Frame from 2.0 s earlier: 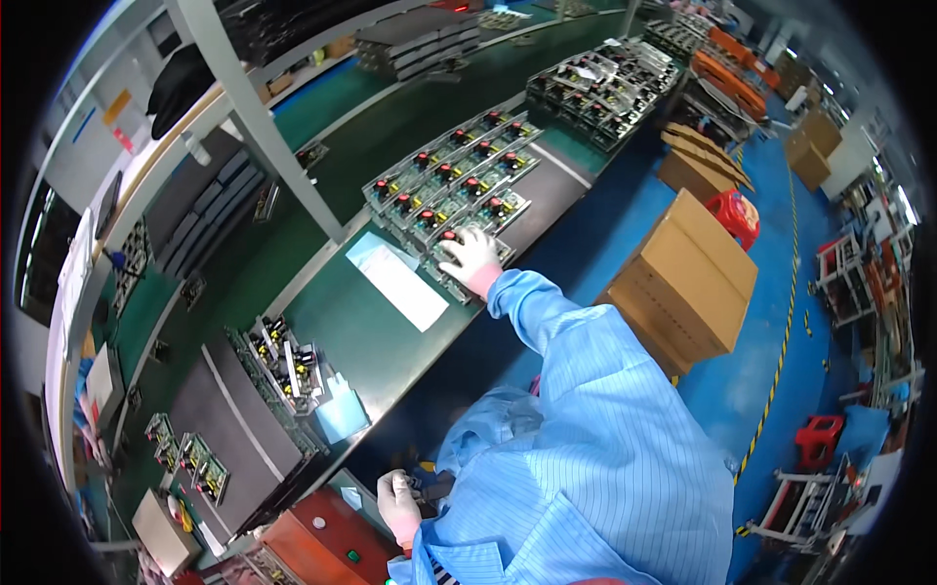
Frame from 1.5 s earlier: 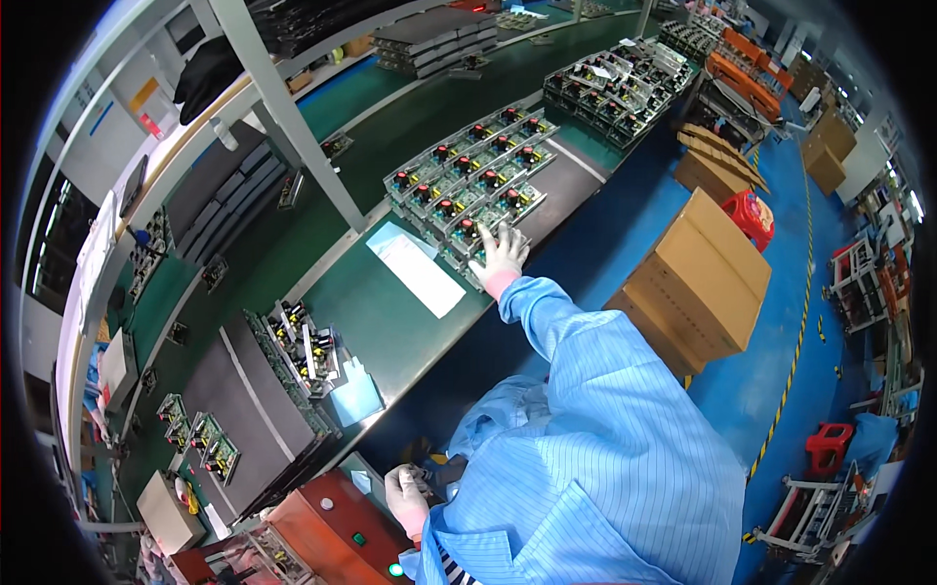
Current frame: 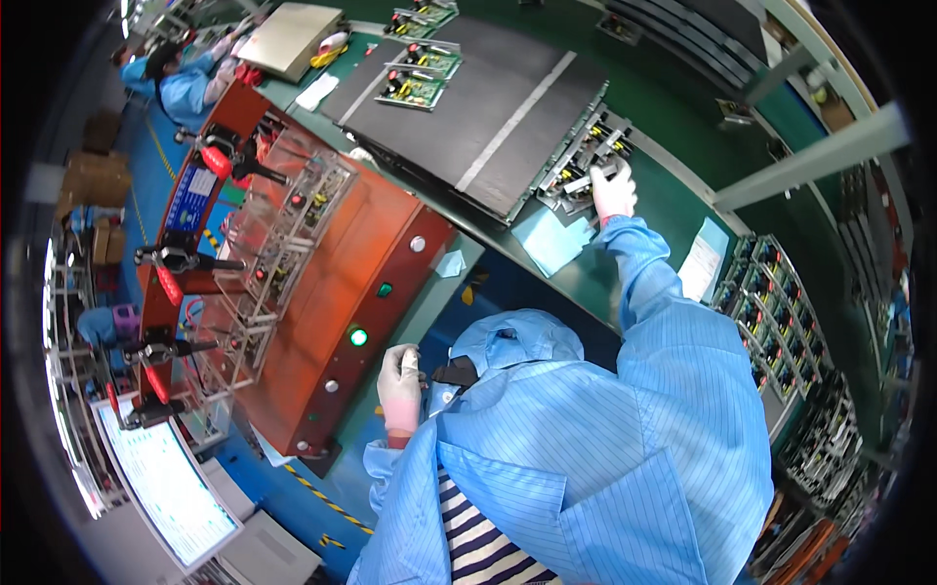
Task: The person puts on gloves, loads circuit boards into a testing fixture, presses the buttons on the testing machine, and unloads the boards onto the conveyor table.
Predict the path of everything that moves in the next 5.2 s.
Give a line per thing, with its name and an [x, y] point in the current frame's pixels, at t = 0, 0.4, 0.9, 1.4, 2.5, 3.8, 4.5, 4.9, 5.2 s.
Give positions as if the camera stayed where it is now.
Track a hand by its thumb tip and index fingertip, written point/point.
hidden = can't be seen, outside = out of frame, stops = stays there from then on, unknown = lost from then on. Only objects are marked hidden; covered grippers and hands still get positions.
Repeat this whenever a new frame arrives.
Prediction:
green circuit board in metal frame: [411, 89] [411, 89] [411, 89] [411, 89] [487, 135] [250, 410] [230, 399] stops
left hand: [412, 351]/[417, 350] [425, 344]/[426, 343] [425, 339]/[426, 338] [418, 351]/[419, 348] [409, 369]/[412, 367] [308, 410]/[282, 399] [282, 384]/[260, 374] stops
right hand: [598, 166]/[615, 158] [606, 177]/[612, 161] [606, 162]/[602, 151] [459, 78]/[458, 69] [507, 119]/[514, 104] [285, 385]/[264, 379] unknown

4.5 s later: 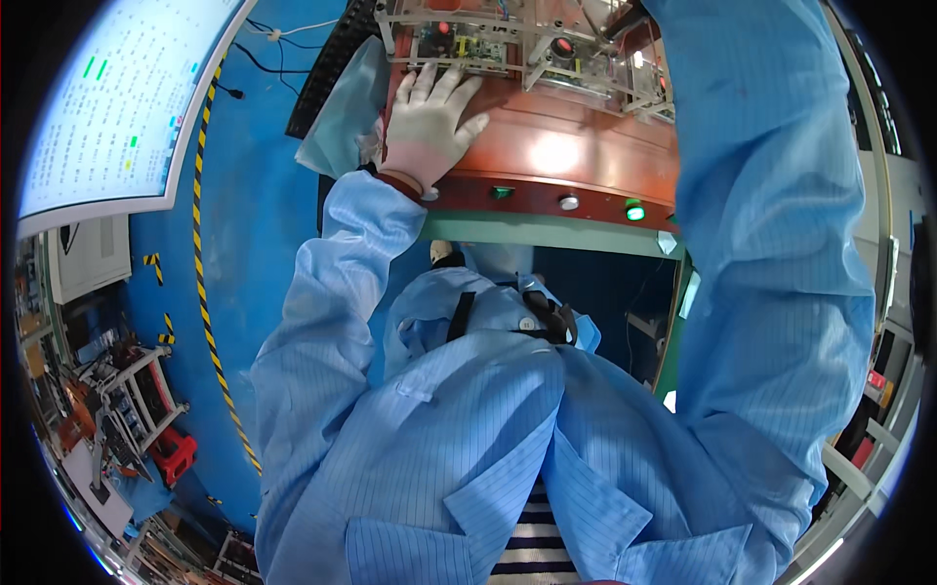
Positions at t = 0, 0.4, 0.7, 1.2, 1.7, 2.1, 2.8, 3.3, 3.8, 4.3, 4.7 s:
left hand: [483, 115]/[473, 74] [486, 115]/[475, 76] [484, 113]/[476, 74] [486, 113]/[475, 74] [486, 114]/[475, 74] [480, 115]/[470, 76] [518, 140]/[514, 113] [606, 171]/[611, 160] [619, 227]/[622, 223] [597, 263]/[597, 257] [605, 264]/[605, 259]

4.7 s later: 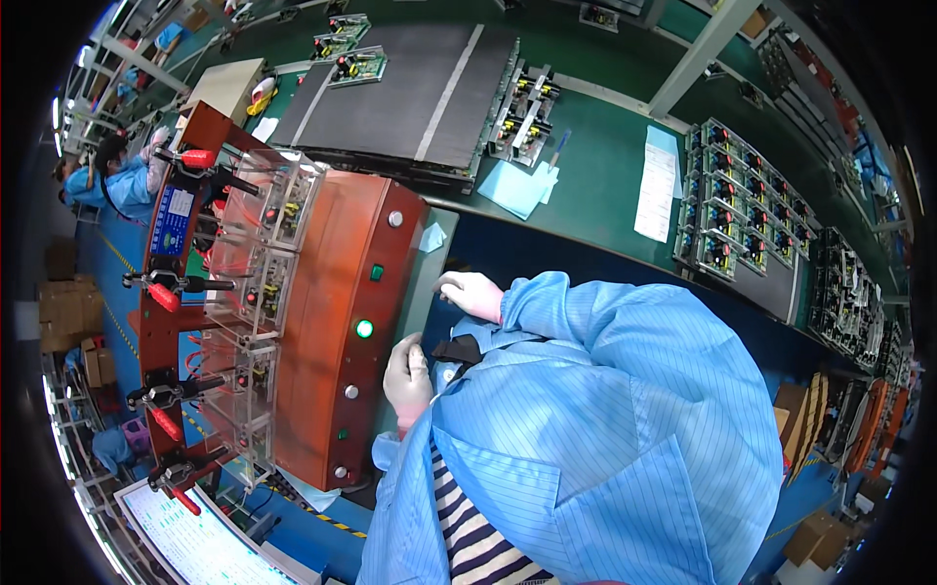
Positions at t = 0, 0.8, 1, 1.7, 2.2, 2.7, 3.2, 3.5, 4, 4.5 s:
green circuit board in metal frame: [263, 295] [263, 295] [263, 295] [263, 295] [263, 295] [271, 276] [311, 274] [340, 287] [419, 281] [573, 225]
red-handled toggle clamp lever: [162, 295] [162, 295] [162, 295] [162, 295] [172, 293] [117, 238] [104, 273] [104, 273] [104, 273] hidden
left hand: [416, 352]/[418, 340] [426, 353]/[425, 341] [382, 345]/[376, 332] [375, 273]/[364, 277] [381, 261]/[354, 262] [340, 267]/[320, 263] [300, 285]/[284, 284] [325, 295]/[316, 292] [412, 298]/[405, 290] [488, 268]/[480, 281]
right hand: [448, 289]/[439, 292] [455, 280]/[446, 283] [432, 318]/[426, 321] [263, 276]/[245, 259] [174, 303]/[156, 287] [96, 259]/[109, 243] [304, 331]/[300, 328] [370, 318]/[374, 310] [434, 293]/[430, 280] [584, 216]/[564, 218]

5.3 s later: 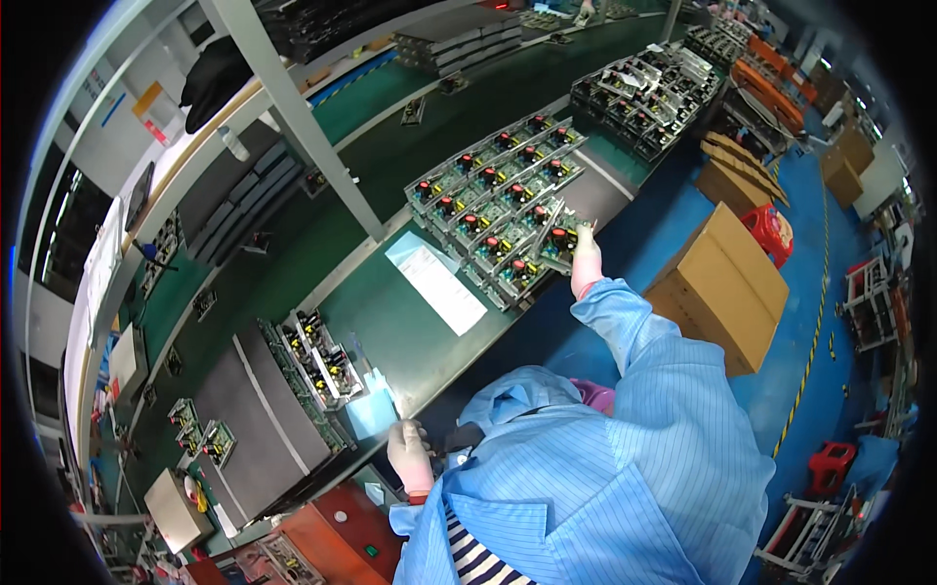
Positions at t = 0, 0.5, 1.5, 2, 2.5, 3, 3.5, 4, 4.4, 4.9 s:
green circuit board in metal frame: [559, 238] [625, 282] [606, 175] [579, 152] stops
left hand: [406, 425]/[416, 426] [429, 418]/[439, 420] [409, 390]/[413, 387] [419, 391]/[418, 391] [423, 394]/[423, 396] [437, 355]/[433, 354] [465, 282]/[440, 281] [472, 267]/[441, 274] [470, 257]/[434, 260] [475, 256]/[427, 256]
right hand: [581, 227]/[567, 232] [650, 265]/[632, 265] [615, 172]/[609, 179] [589, 149]/[580, 158] [583, 136]/[582, 141] [551, 134]/[548, 137] [540, 117]/[535, 114] [538, 131]/[534, 126] [543, 132]/[533, 128] [549, 143]/[541, 133]

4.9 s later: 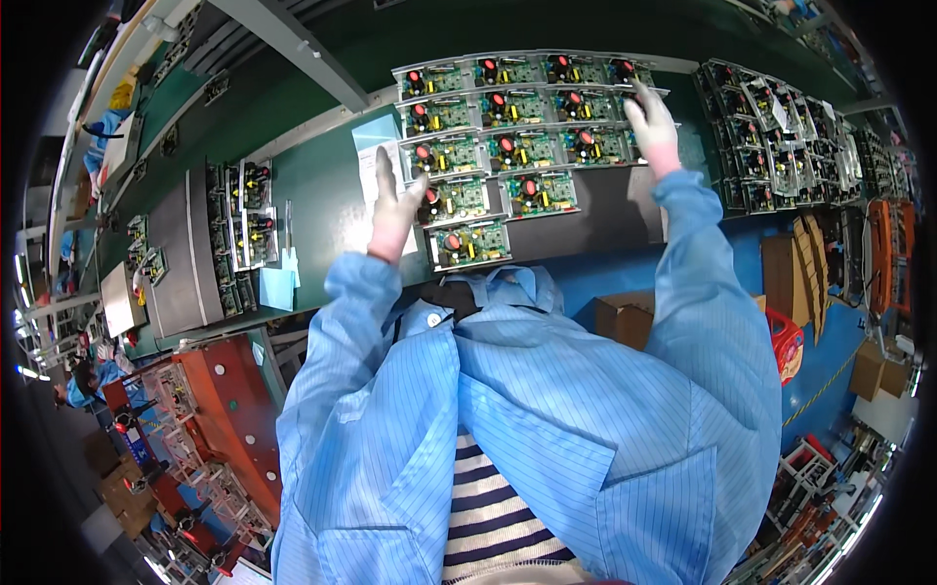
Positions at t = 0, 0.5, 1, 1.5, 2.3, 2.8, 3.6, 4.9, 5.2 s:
green circuit board in metal frame: [154, 266] [154, 266] [154, 266] [154, 266] [154, 266] [154, 266] [154, 266] [170, 253] [178, 248]
left hand: [431, 192]/[387, 160] [454, 258]/[422, 200] [443, 262]/[416, 211] [451, 256]/[417, 202] [447, 260]/[414, 206] [455, 257]/[417, 205] [341, 368]/[332, 356] [267, 444]/[262, 438] [258, 422]/[255, 417]
right hand: [625, 106]/[627, 86] [513, 201]/[507, 177] [535, 171]/[533, 147] [603, 167]/[600, 164] [536, 202]/[536, 199] [542, 196]/[540, 195] [366, 306]/[372, 308] [161, 239]/[163, 228] [167, 243]/[168, 235]

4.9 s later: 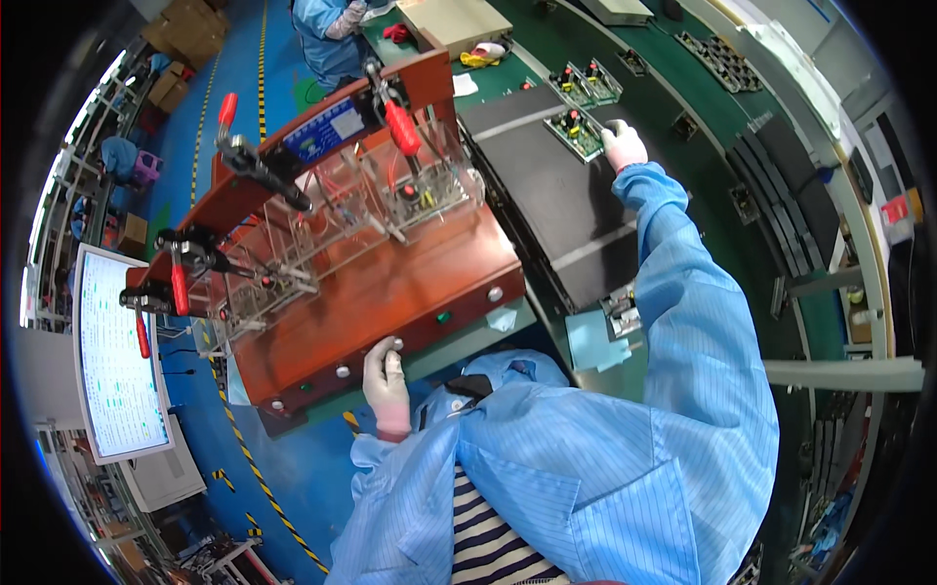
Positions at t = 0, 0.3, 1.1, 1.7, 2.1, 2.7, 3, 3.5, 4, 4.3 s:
green circuit board in metal frame: [577, 135] [573, 137] [593, 205] [438, 291] [426, 294] [415, 296] [406, 299] [370, 264] [368, 225] [362, 219]
left hand: [391, 357]/[391, 341] [423, 343]/[423, 331] [435, 328]/[437, 316] [404, 358]/[406, 343] [394, 361]/[397, 346] unknown
right hand: [603, 131]/[607, 126] [584, 126]/[585, 122] [617, 212]/[619, 207] [479, 280]/[479, 307] [463, 278]/[467, 309] [454, 278]/[458, 310] [441, 279]/[447, 294] [411, 275]/[396, 253] [255, 86]/[280, 53] [257, 128]/[270, 93]

